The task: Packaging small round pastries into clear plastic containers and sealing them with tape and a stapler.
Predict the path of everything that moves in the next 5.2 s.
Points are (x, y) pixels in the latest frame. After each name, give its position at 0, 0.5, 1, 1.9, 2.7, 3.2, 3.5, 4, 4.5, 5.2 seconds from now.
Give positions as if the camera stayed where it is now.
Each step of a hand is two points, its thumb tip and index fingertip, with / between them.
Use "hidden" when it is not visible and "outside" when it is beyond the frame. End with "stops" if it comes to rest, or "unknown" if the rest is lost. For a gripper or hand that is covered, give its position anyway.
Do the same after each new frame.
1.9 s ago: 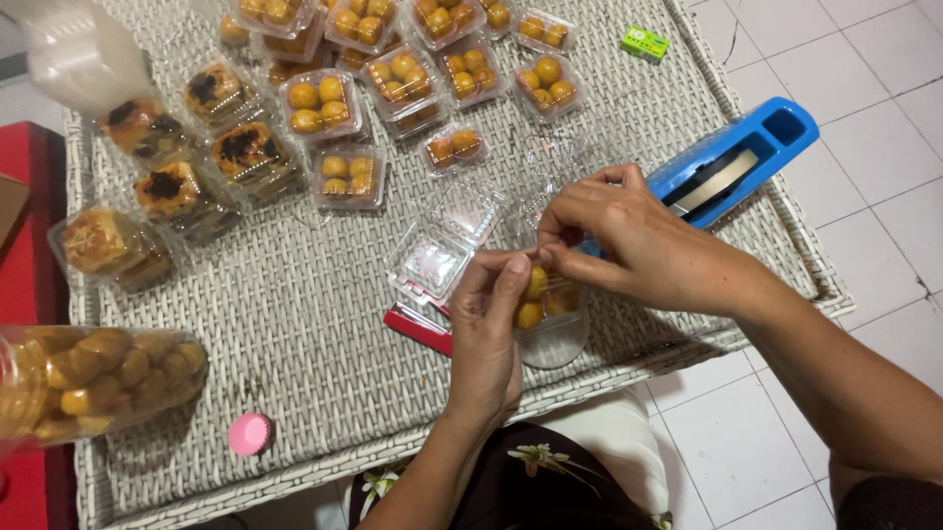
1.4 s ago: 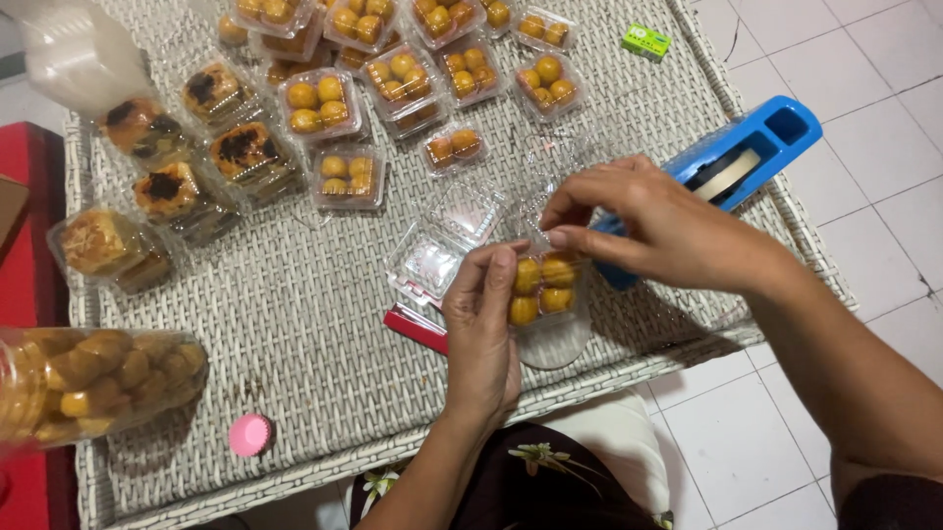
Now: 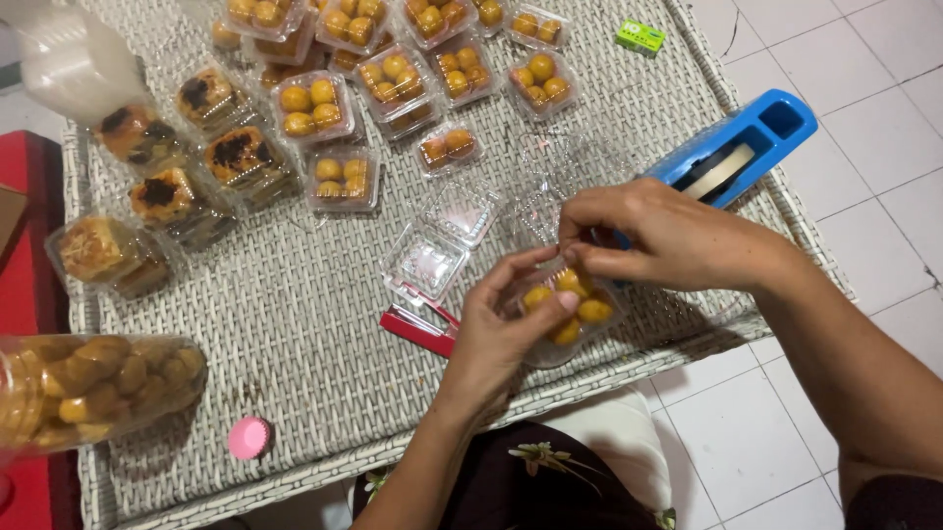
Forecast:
clear plastic container with four round pastries: (566, 308) (583, 313) (586, 306) (596, 289) (555, 291) (561, 291) (561, 293) (553, 291) (546, 280) (543, 280)
left hand: (573, 301)/(557, 252) (599, 309)/(578, 275) (603, 300)/(580, 268) (610, 294)/(575, 256) (569, 298)/(528, 268) (542, 279)/(532, 269) (539, 280)/(529, 267) (525, 271)/(521, 267) (532, 266)/(513, 261) (520, 269)/(513, 260)
right hand: (569, 264)/(585, 269) (624, 216)/(619, 226) (625, 225)/(626, 240) (592, 231)/(603, 247) (567, 251)/(583, 259) (561, 259)/(583, 263) (557, 264)/(583, 267) (567, 243)/(572, 256) (569, 244)/(561, 248) (567, 242)/(575, 238)

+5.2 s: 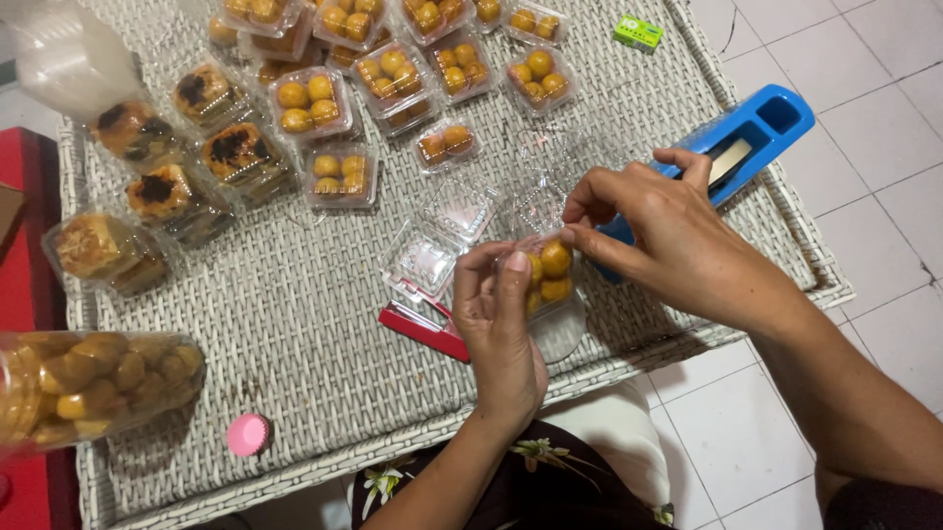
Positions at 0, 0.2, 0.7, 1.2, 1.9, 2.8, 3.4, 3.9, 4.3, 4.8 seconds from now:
clear plastic container with four round pastries: (541, 274) (539, 274) (540, 274) (538, 277) (564, 288) (607, 290) (602, 287) (598, 294) (595, 298) (586, 287)
left hand: (518, 263)/(511, 253) (514, 261)/(506, 253) (514, 267)/(506, 258) (509, 258)/(516, 245) (533, 261)/(541, 244) (575, 271)/(579, 248) (566, 269)/(571, 247) (571, 283)/(578, 263) (580, 289)/(582, 263) (558, 278)/(564, 257)
right hand: (565, 235)/(573, 232) (565, 235)/(572, 232) (571, 230)/(575, 228) (582, 226)/(591, 229) (685, 165)/(673, 129) (760, 132)/(756, 97) (773, 129)/(758, 101) (604, 277)/(596, 262) (593, 283)/(588, 265) (595, 240)/(596, 243)

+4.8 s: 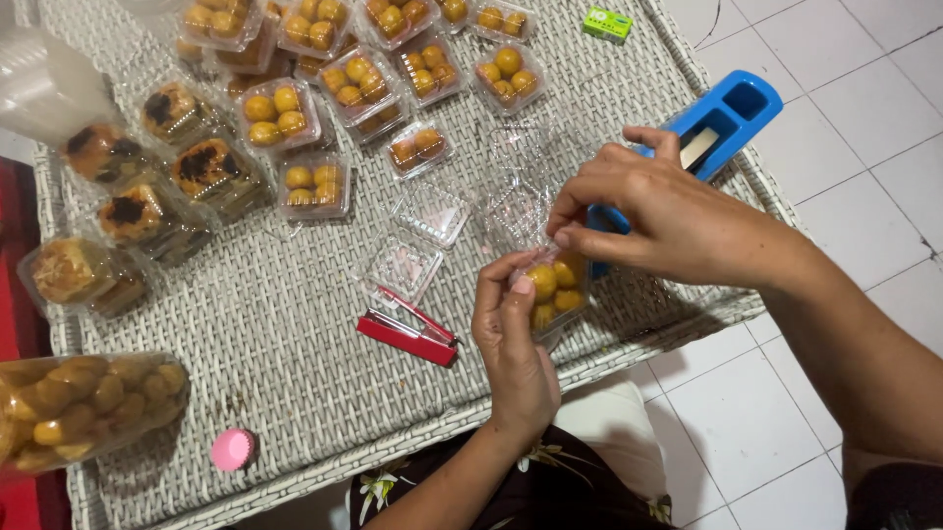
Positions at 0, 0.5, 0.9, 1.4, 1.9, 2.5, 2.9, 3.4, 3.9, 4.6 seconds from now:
clear plastic container with four round pastries: (553, 289) (545, 280) (546, 270) (542, 264) (547, 266) (546, 269) (549, 278) (550, 285) (548, 278) (560, 284)
left hand: (524, 281)/(531, 259) (510, 261)/(518, 257) (521, 254)/(518, 252) (505, 256)/(513, 252) (508, 255)/(511, 254) (505, 259)/(512, 253) (514, 265)/(520, 256) (522, 263)/(523, 247) (517, 264)/(519, 238) (577, 273)/(560, 248)
right hand: (557, 241)/(561, 243) (552, 239)/(550, 229) (556, 233)/(550, 219) (574, 227)/(552, 204) (576, 228)/(548, 198) (575, 240)/(554, 216) (556, 245)/(561, 227) (532, 266)/(525, 249) (552, 245)/(541, 238) (562, 261)/(577, 252)

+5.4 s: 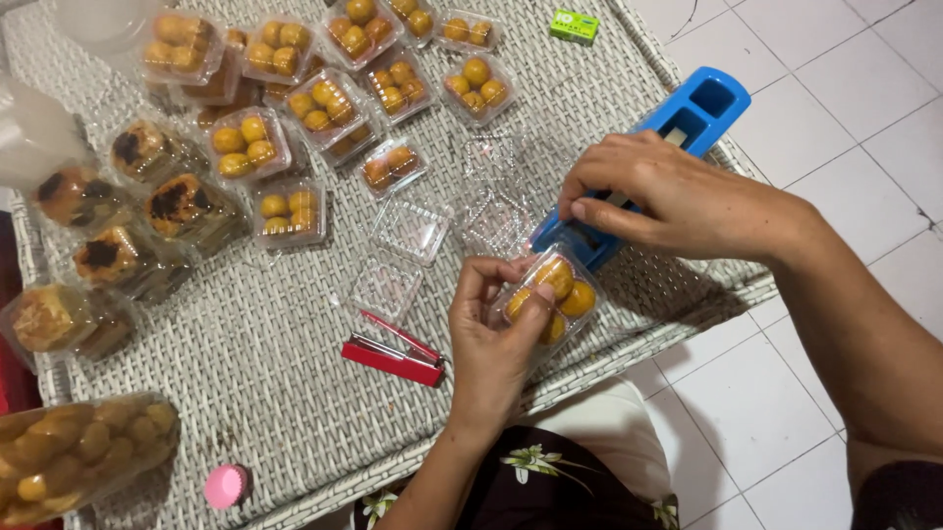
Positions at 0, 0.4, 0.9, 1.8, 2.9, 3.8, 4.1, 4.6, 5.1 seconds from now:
clear plastic container with four round pastries: (548, 299) (549, 312) (560, 322) (573, 328) (540, 323) (450, 335) (432, 339) (419, 340) (418, 339)
left hand: (548, 287)/(519, 284) (547, 295)/(544, 260) (555, 299)/(568, 267) (564, 291)/(571, 273) (534, 309)/(530, 272) (458, 343)/(447, 300) (444, 351)/(431, 311) (429, 353)/(418, 315) (432, 354)/(423, 320)
right hand: (572, 217)/(568, 223) (584, 218)/(582, 216) (576, 243)/(561, 230) (562, 244)/(569, 253) (558, 279)/(549, 260) (472, 291)/(477, 304) (453, 308)/(463, 305) (445, 301)/(457, 302) (445, 297)/(465, 304)

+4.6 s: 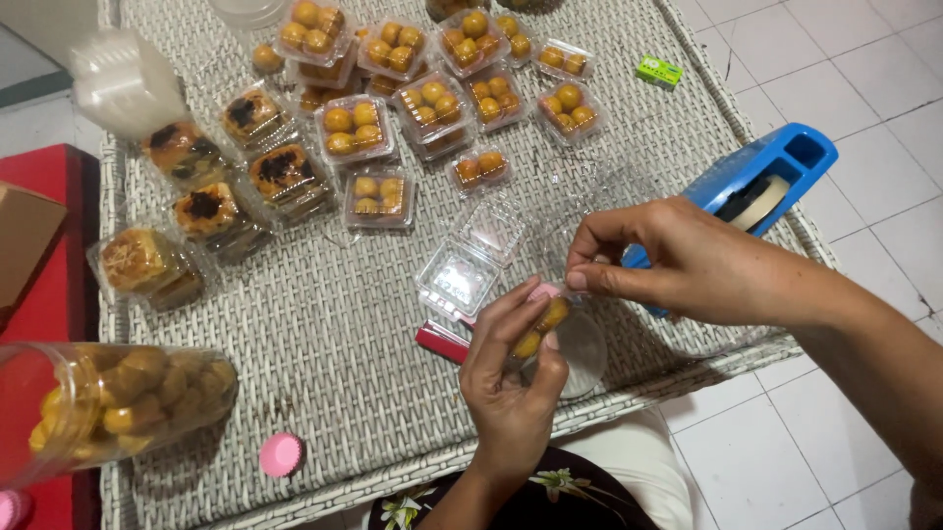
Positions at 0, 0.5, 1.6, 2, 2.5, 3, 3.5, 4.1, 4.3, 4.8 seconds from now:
clear plastic container with four round pastries: (539, 322) (538, 321) (511, 311) (502, 307) (491, 311) (483, 320) (481, 330) (468, 339) (453, 333) (455, 347)
left hand: (549, 336)/(549, 296) (554, 336)/(554, 302) (501, 299)/(500, 290) (485, 299)/(487, 289) (470, 302)/(467, 286) (461, 306)/(458, 290) (469, 306)/(467, 292) (440, 306)/(439, 303) (418, 309)/(424, 301) (441, 322)/(428, 301)
right hand: (573, 287)/(575, 293) (571, 285)/(584, 295) (538, 286)/(513, 285) (518, 286)/(495, 275) (493, 284)/(502, 263) (486, 291)/(489, 274) (476, 290)/(487, 282) (452, 295)/(462, 287) (457, 294)/(470, 286) (456, 310)/(474, 305)

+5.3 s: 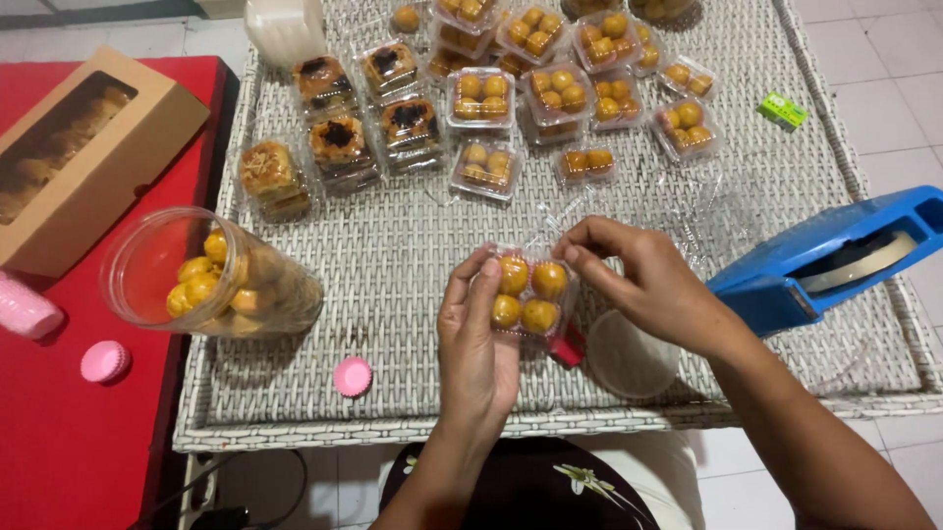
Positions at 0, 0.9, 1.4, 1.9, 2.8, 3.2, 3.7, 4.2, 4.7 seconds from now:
clear plastic container with four round pastries: (528, 294) (513, 299) (506, 298) (499, 295) (537, 327) (528, 318) (540, 316) (530, 328) (478, 293)
left hand: (493, 266)/(490, 248) (471, 278)/(470, 263) (457, 284)/(461, 264) (444, 278)/(448, 262) (510, 274)/(508, 276) (489, 275)/(488, 275) (493, 292)/(490, 277) (517, 299)/(521, 283) (443, 271)/(436, 255)
right hand: (567, 253)/(559, 262) (565, 267)/(568, 270) (552, 277)/(554, 297) (548, 286)/(542, 308) (549, 296)/(567, 295) (584, 291)/(599, 291) (566, 268)/(567, 268) (551, 292)/(564, 292) (539, 245)/(539, 264)

